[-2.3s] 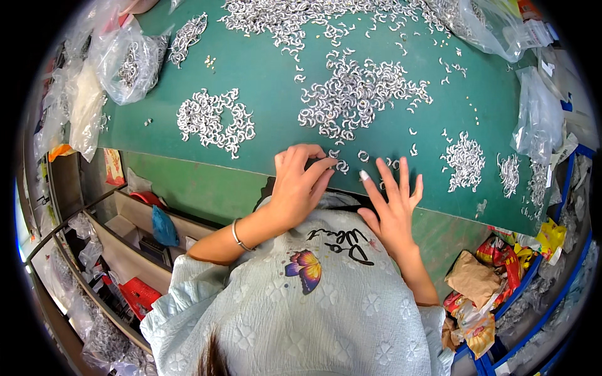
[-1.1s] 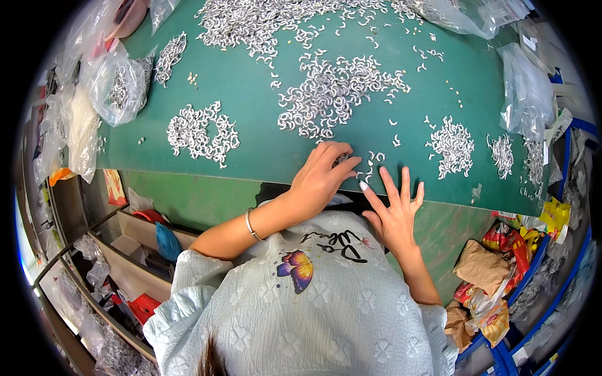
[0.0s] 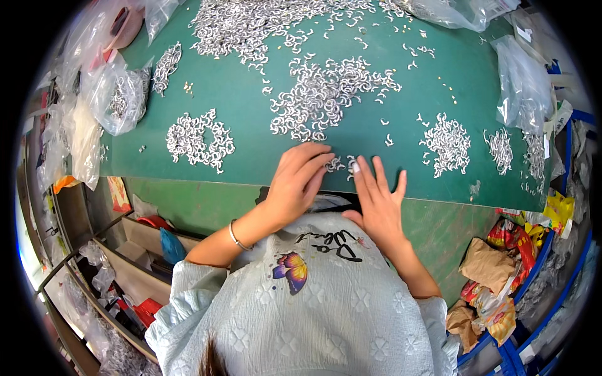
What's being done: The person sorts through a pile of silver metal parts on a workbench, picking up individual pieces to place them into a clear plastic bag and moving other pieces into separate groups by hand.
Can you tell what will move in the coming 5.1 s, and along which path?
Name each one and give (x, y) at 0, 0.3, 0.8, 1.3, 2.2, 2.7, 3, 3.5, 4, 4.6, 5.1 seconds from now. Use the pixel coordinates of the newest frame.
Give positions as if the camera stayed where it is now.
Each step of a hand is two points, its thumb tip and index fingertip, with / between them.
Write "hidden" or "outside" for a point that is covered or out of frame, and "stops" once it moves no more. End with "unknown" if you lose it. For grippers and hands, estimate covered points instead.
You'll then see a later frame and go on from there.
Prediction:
left hand: (321, 171)/(331, 155) (320, 183)/(318, 152) (318, 179)/(320, 157) (316, 169)/(329, 154) (331, 168)/(332, 153) (331, 168)/(334, 157) (336, 180)/(337, 170) (338, 181)/(340, 172) (342, 180)/(339, 171) (340, 179)/(341, 172) (278, 79)/(275, 78)
right hand: (343, 211)/(357, 168) (327, 206)/(342, 160) (344, 194)/(355, 160) (347, 195)/(345, 164) (358, 168)/(351, 148) (349, 178)/(341, 155) (381, 177)/(381, 154) (361, 184)/(361, 162) (361, 181)/(358, 160) (354, 177)/(350, 165) (354, 177)/(352, 168)

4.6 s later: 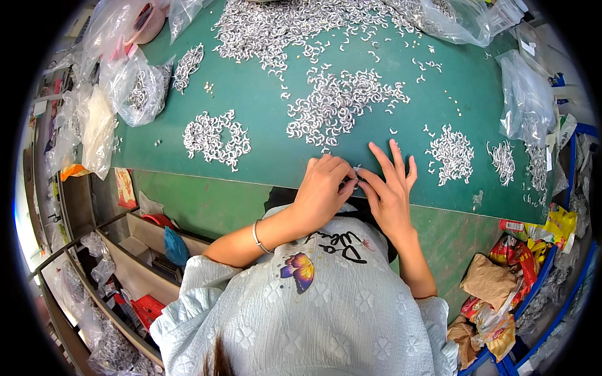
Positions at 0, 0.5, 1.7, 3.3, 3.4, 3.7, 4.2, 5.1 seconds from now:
small bunch of curved silver parts: (356, 176) (339, 172) stops
left hand: (350, 184)/(351, 178) (296, 87)/(293, 86) (365, 192)/(366, 183) (339, 165)/(343, 159) (339, 165)/(343, 159) (339, 163)/(344, 157) (355, 186)/(361, 167) (352, 175)/(359, 166)
right hand: (362, 183)/(359, 171) (363, 183)/(361, 175) (372, 185)/(378, 179) (474, 189)/(476, 184) (481, 192)/(483, 187) (472, 182)/(476, 177) (457, 169)/(463, 161) (416, 144)/(421, 135)

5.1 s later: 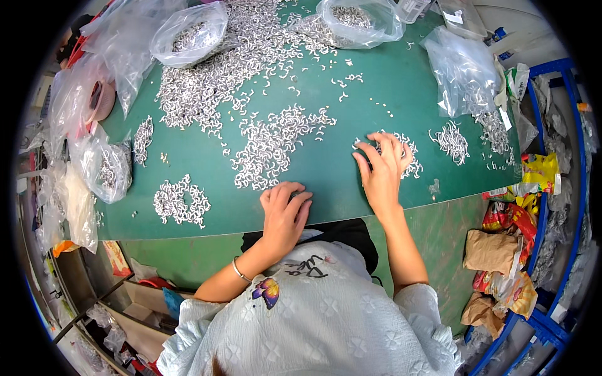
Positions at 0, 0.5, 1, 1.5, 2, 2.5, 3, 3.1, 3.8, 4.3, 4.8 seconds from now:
small bunch of curved silver parts: (295, 204) (295, 204) (295, 204) (294, 206) (293, 209) (298, 209) (300, 207) (289, 204) (217, 185) hidden hidden
left hand: (305, 205)/(308, 196) (281, 215)/(277, 199) (283, 234)/(297, 233) (276, 204)/(312, 206) (276, 205)/(308, 206) (276, 200)/(311, 204) (280, 205)/(307, 207) (280, 206)/(304, 207) (283, 205)/(312, 206) (284, 218)/(306, 219) (372, 170)/(368, 141)
right hand: (357, 158)/(359, 149) (326, 190)/(325, 188) (310, 211)/(301, 197) (300, 220)/(291, 207) (298, 228)/(287, 211) (300, 220)/(286, 204) (297, 232)/(287, 209) (295, 233)/(281, 209) (217, 233)/(207, 187) (268, 203)/(263, 172) (402, 161)/(411, 136)

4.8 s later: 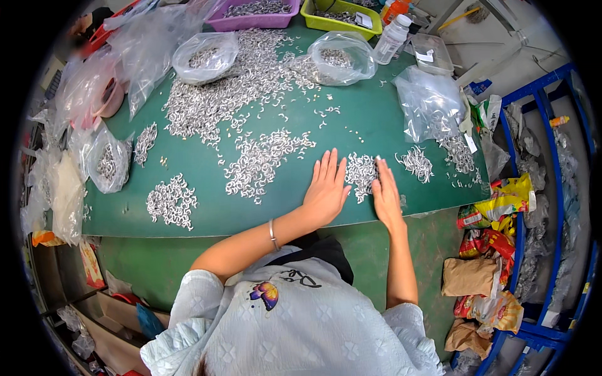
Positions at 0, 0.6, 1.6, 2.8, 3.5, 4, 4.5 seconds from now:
clear plastic bag of silver parts: (339, 59) (339, 59) (364, 53) (345, 224) (348, 230) (353, 230) (369, 257)
left hand: (345, 188)/(342, 163) (360, 174)/(361, 148) (337, 38)/(340, 36) (328, 202)/(333, 213) (334, 213)/(336, 222) (330, 223)/(335, 222) (350, 266)/(351, 259)
right hand: (373, 181)/(380, 159) (370, 186)/(373, 160) (395, 47)/(396, 49) (370, 211)/(373, 219) (377, 216)/(377, 211) (386, 217)/(387, 207) (400, 252)/(406, 234)

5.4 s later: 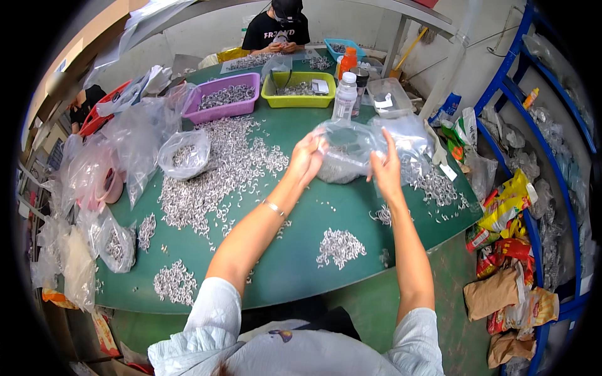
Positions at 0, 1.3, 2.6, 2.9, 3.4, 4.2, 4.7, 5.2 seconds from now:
clear plastic bag of silver parts: (346, 152) (336, 162) stops
heap of small silver parts: (340, 247) (340, 247) (337, 237) (339, 238) (346, 151) (341, 164) hidden hidden
left hand: (324, 139)/(326, 129) (323, 167)/(334, 159) (340, 231)/(338, 220) (334, 226)/(336, 217) (337, 138)/(340, 135) (325, 146)/(328, 140) (331, 197)/(339, 190) (324, 253)/(334, 238)
right hand: (370, 157)/(380, 135) (352, 169)/(349, 157) (359, 230)/(343, 222) (354, 228)/(342, 220) (358, 140)/(347, 135) (353, 151)/(353, 145) (365, 181)/(360, 177) (350, 251)/(342, 242)

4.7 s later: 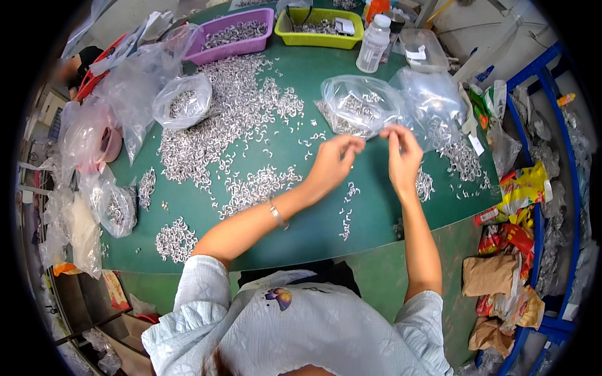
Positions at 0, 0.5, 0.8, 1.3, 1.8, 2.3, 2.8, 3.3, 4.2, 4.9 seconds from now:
broad pile of curved silver parts: (256, 189) (256, 189) (256, 189) (256, 189) (256, 189) (256, 189) (256, 189) (256, 189) (256, 189) (247, 197)
left hand: (349, 149)/(358, 141) (334, 212)/(347, 197) (344, 273)/(358, 273) (336, 242)/(362, 250) (336, 257)/(344, 265) (336, 221)/(348, 221) (339, 125)/(351, 125) (360, 84)/(365, 84) (250, 201)/(250, 183) (265, 229)/(261, 206)
right hand: (391, 136)/(385, 130) (364, 213)/(356, 202) (349, 223)/(340, 205) (345, 273)/(338, 253) (368, 228)/(366, 215) (344, 166)/(344, 154) (371, 178)/(374, 164) (385, 114)/(410, 93) (324, 178)/(319, 153) (286, 236)/(272, 209)

